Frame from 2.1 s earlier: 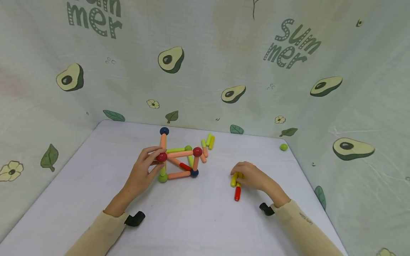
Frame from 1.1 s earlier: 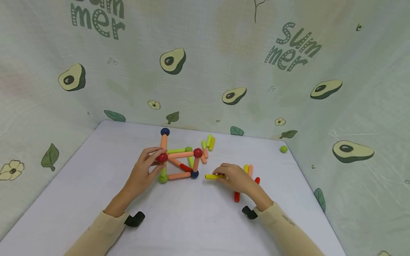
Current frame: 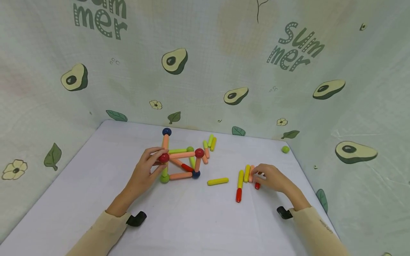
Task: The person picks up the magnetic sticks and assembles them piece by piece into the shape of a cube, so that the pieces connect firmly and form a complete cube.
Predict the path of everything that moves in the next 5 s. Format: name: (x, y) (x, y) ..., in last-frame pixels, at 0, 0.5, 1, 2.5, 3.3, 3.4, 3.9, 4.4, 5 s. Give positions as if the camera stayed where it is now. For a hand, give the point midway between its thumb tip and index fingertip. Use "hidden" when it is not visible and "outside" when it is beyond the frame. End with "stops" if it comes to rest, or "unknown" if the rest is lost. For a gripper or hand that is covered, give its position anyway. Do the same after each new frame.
long yellow magnetic stick: (218, 181) (218, 181) (218, 181) (218, 181) (217, 181) (216, 182) (190, 175) (187, 173) (191, 182)
short red magnetic stick: (258, 185) (259, 186) (222, 175) (172, 163) stops
right hand: (255, 179) (260, 190) (224, 180) (175, 167) (216, 184) (215, 185) (188, 178) (184, 175) (191, 183)

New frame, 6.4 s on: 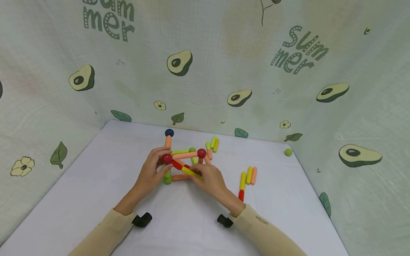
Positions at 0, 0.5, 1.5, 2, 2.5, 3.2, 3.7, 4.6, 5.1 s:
long yellow magnetic stick: (190, 173) (189, 170) (188, 169) (186, 170) (177, 169) (174, 170) (174, 168) hidden hidden
short red magnetic stick: (177, 165) (177, 165) (175, 163) (173, 161) (168, 154) hidden hidden hidden hidden
left hand: (171, 161) (171, 161) (169, 160) (166, 156) (163, 147) (183, 163) (184, 165) (169, 165) (168, 165)
right hand: (190, 175) (189, 174) (200, 168) (196, 173) (187, 178) (185, 177) (199, 169) (195, 184) (226, 177)

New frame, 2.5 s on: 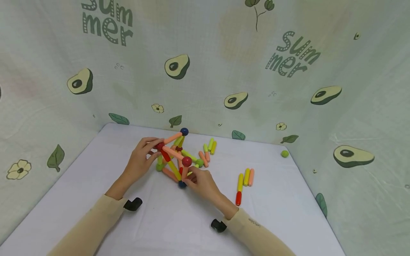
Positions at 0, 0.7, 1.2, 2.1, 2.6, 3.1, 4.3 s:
left hand: (160, 149) (181, 165) (182, 167) (166, 166) stops
right hand: (184, 179) (183, 178) (196, 170) (192, 186) (224, 178) (241, 193) (237, 184)

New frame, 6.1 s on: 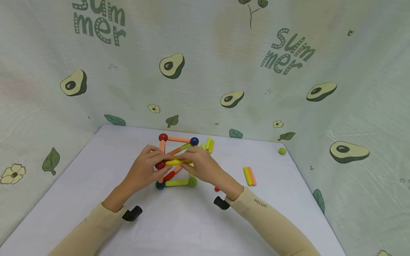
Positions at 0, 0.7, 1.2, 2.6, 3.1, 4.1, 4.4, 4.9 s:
green magnetic ball: (282, 151) (282, 151) hidden (282, 152) (279, 155) (245, 153) (220, 159) (197, 161)
right hand: (178, 165) (244, 155) (269, 153) (282, 154) (281, 157) (246, 156) (220, 162) (196, 163)

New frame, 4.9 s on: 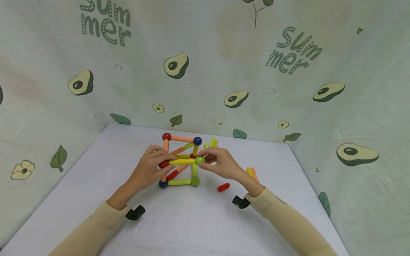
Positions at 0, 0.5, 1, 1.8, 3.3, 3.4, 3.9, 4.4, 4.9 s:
long yellow magnetic stick: (250, 172) (250, 172) (250, 172) (251, 177) (205, 172) (204, 171) (197, 173) (197, 171) (197, 168)
left hand: (174, 166) (186, 166) (191, 165) (191, 164) (190, 164) (190, 165) (190, 165) (184, 164) (170, 164)
right hand: (199, 163) (198, 163) (200, 163) (252, 175) (206, 172) (205, 173) (198, 173) stops

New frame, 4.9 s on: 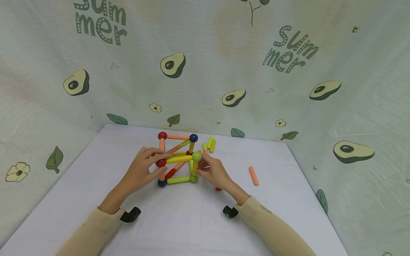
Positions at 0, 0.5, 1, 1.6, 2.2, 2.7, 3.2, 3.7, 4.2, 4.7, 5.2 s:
short red magnetic stick: (218, 189) (218, 189) (222, 186) (195, 178) (171, 168) stops
long salmon-pink magnetic stick: (254, 176) (254, 176) (254, 176) (254, 176) (254, 176) (254, 176) (254, 176) (253, 175) (253, 175) (247, 174) (216, 175)
right hand: (196, 169) (201, 171) (226, 190) (197, 183) (173, 172) (171, 171) (193, 177) (238, 171) (254, 171) (248, 173) (215, 176)

